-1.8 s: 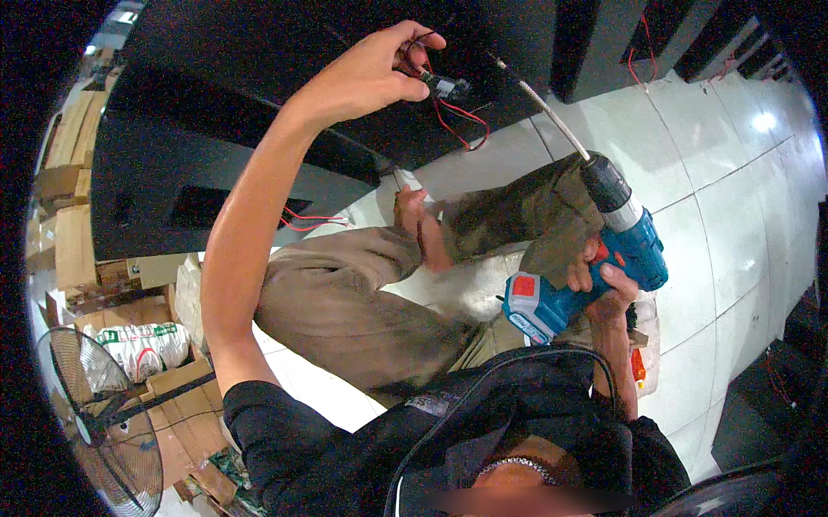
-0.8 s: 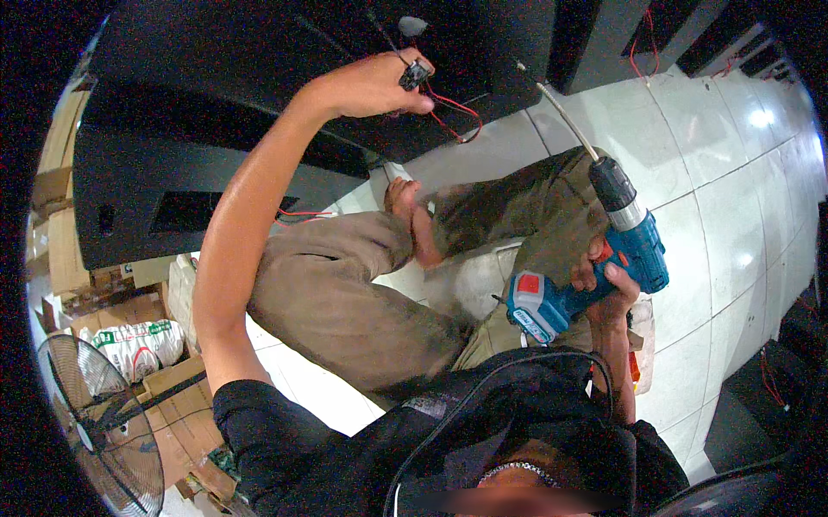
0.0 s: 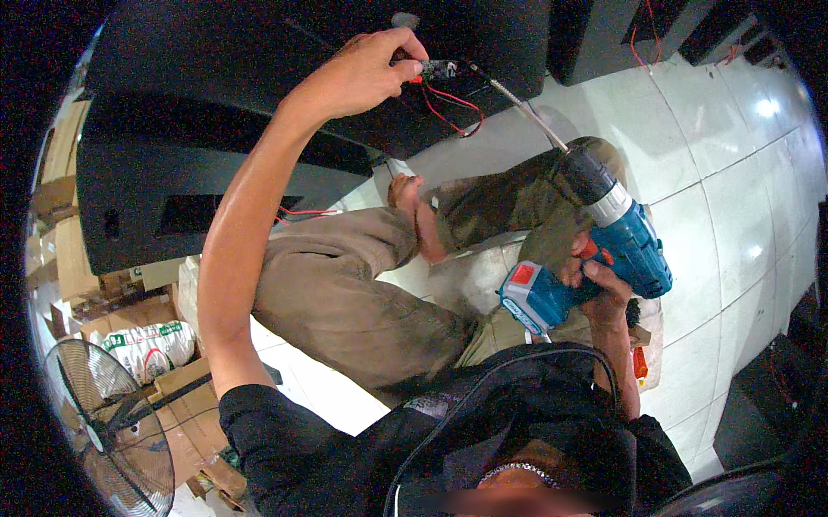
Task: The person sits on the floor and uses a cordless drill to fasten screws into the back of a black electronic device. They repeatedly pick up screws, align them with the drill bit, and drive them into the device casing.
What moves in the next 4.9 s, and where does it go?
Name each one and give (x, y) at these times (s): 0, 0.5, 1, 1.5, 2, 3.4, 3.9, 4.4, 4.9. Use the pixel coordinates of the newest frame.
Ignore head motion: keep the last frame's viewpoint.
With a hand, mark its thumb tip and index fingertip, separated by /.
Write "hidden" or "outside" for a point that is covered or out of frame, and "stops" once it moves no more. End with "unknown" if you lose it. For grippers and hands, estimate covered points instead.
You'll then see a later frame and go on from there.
blue cordless drill: (625, 239) (617, 236) (550, 173) (532, 148) (526, 147) (524, 146) (524, 144) (520, 140) (492, 159)
small circuit board: (437, 70) (436, 67) (422, 23) (417, 15) (418, 14) (421, 17) (424, 16) (423, 15) (417, 4)
left hand: (418, 66)/(416, 59) (420, 63)/(416, 55) (430, 11)/outside outside (410, 4)/outside outside outside outside (586, 258)/(587, 241)
right hand: (588, 263)/(578, 244) (578, 258)/(570, 240) (506, 187)/(505, 173) (491, 159)/(493, 147) (488, 157)/(489, 147) (484, 155)/(486, 153) (484, 152)/(485, 154) (479, 151)/(484, 143) (465, 209)/(469, 196)

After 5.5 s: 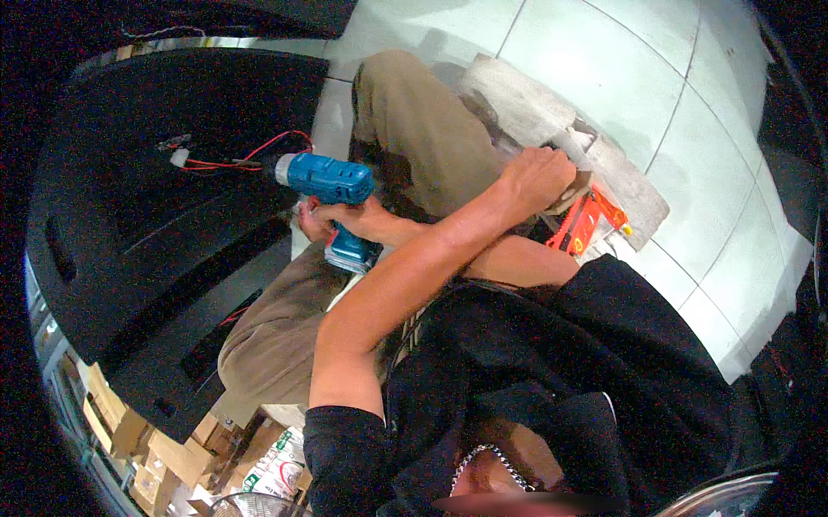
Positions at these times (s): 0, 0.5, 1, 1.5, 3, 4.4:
blue cordless drill: (323, 177) (372, 169) (365, 155) (348, 150) (322, 144) (291, 164)
left hand: (556, 183)/(555, 177) (339, 65)/(370, 63) (186, 174)/(189, 164) (188, 171)/(189, 163) (181, 140)/(177, 144) (181, 133)/(186, 136)
right hand: (312, 210)/(315, 210) (332, 206)/(328, 195) (344, 204)/(340, 184) (334, 198)/(333, 178) (301, 188)/(299, 133) (281, 179)/(268, 128)

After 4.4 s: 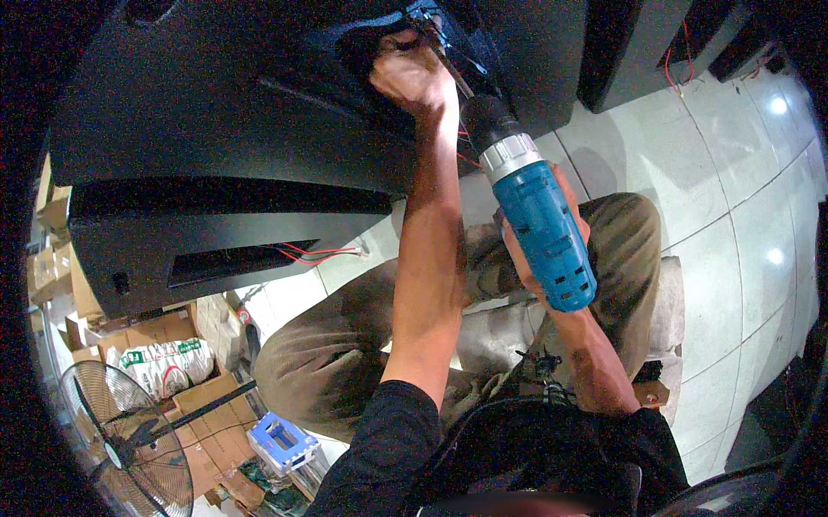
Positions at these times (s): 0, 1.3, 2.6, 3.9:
blue cordless drill: (538, 220) (597, 276) (637, 283) (801, 237)
small circuit board: (420, 16) (462, 21) hidden hidden
black speaker cabinet: (323, 84) (343, 56) outside outside
black speaker cabinet: (643, 49) (643, 49) (554, 60) hidden
left hand: (417, 31)/(413, 38) (473, 35)/(452, 30) (494, 15)/(502, 31) unknown
right hand: (508, 215)/(549, 165) (561, 270)/(604, 228) (587, 324)/(563, 301) (795, 274)/(780, 257)

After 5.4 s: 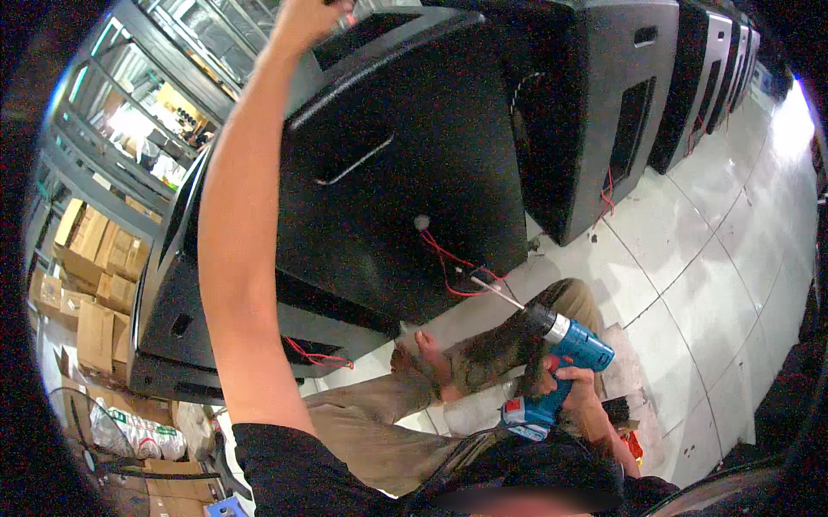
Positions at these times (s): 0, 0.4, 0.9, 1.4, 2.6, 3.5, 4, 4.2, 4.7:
blue cordless drill: (576, 346) (611, 349) (726, 412) (733, 405) (723, 402) (675, 389) stops
small circuit board: (344, 16) (507, 276) (583, 366) (583, 376) stops
left hand: (353, 16)/(351, 11) (473, 253)/(476, 238) (545, 390)/(570, 380) (628, 417)/(627, 417) (623, 432)/(633, 423) (554, 271)/(553, 259) (542, 268)/(542, 258) (536, 268)/(538, 256) (541, 277)/(547, 269)
right hand: (563, 374)/(551, 363) (599, 373)/(585, 355) (717, 423)/(729, 389) (721, 422)/(735, 375) (706, 420)/(723, 369) (650, 417)/(644, 395) (652, 419)/(643, 396) (650, 419)/(642, 395) (653, 412)/(648, 392)

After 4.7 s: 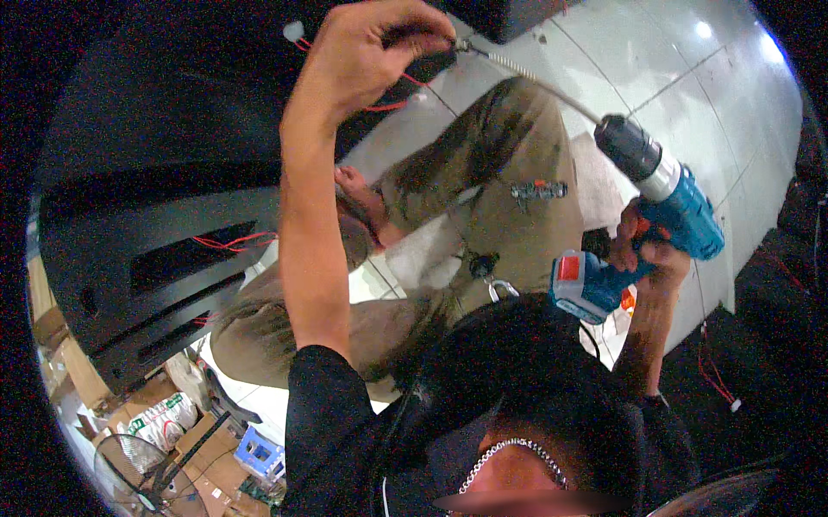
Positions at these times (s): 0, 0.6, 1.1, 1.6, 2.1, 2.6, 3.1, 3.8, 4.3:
blue cordless drill: (679, 211) (692, 209) (673, 196) (542, 165) (529, 158) (452, 121) (445, 117) stops
small circuit board: (538, 190) (538, 190) (512, 142) (306, 50) (308, 48) (317, 22) (317, 19) (314, 18) (310, 19)
left hand: (436, 43)/(444, 31) (507, 165)/(514, 159) (516, 131)/(517, 123) (277, 52)/(271, 51) (279, 48)/(275, 44) (283, 12)/(271, 8) (285, 16)/(271, 14) (281, 15)/(274, 13) (285, 14)/(265, 21)
right hand: (648, 245)/(635, 217) (677, 236)/(669, 211) (658, 230)/(643, 204) (515, 201)/(498, 183) (497, 197)/(481, 177) (414, 146)/(408, 137) (405, 143)/(403, 131) (403, 149)/(405, 140) (400, 148)/(401, 140)

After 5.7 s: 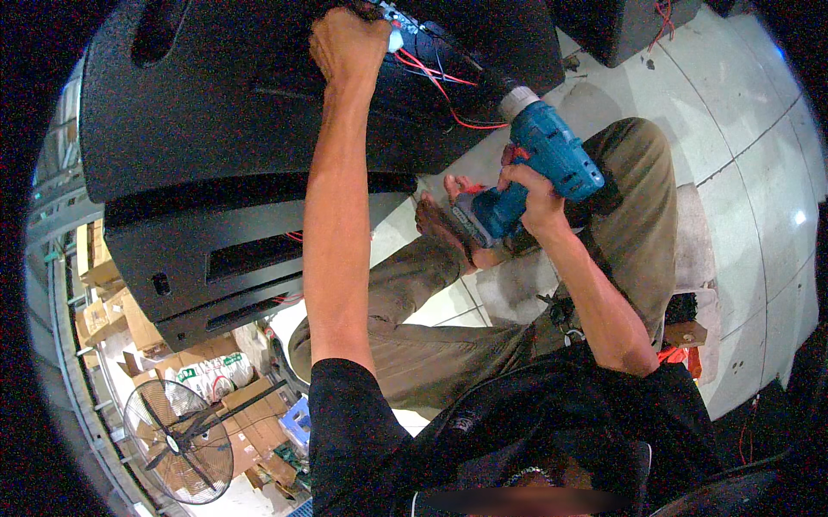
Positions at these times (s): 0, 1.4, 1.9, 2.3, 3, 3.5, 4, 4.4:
blue cordless drill: (549, 145) (612, 220) (615, 215) (612, 200) (557, 160) (552, 158) (537, 170) (535, 174)
small circuit board: (401, 19) (393, 23) (393, 23) (393, 23) (394, 16) (390, 15) (392, 11) (387, 8)
left hand: (362, 23)/(353, 16) (405, 63)/(394, 61) (412, 65)/(411, 63) (409, 50)/(414, 51) (405, 30)/(387, 33) (404, 32)/(389, 32) (401, 27)/(392, 30) (403, 21)/(394, 26)
right hand: (506, 172)/(506, 166) (567, 255)/(561, 224) (572, 250)/(567, 220) (563, 231)/(561, 200) (510, 188)/(506, 162) (506, 181)/(503, 154) (499, 181)/(519, 132) (497, 177)/(531, 118)

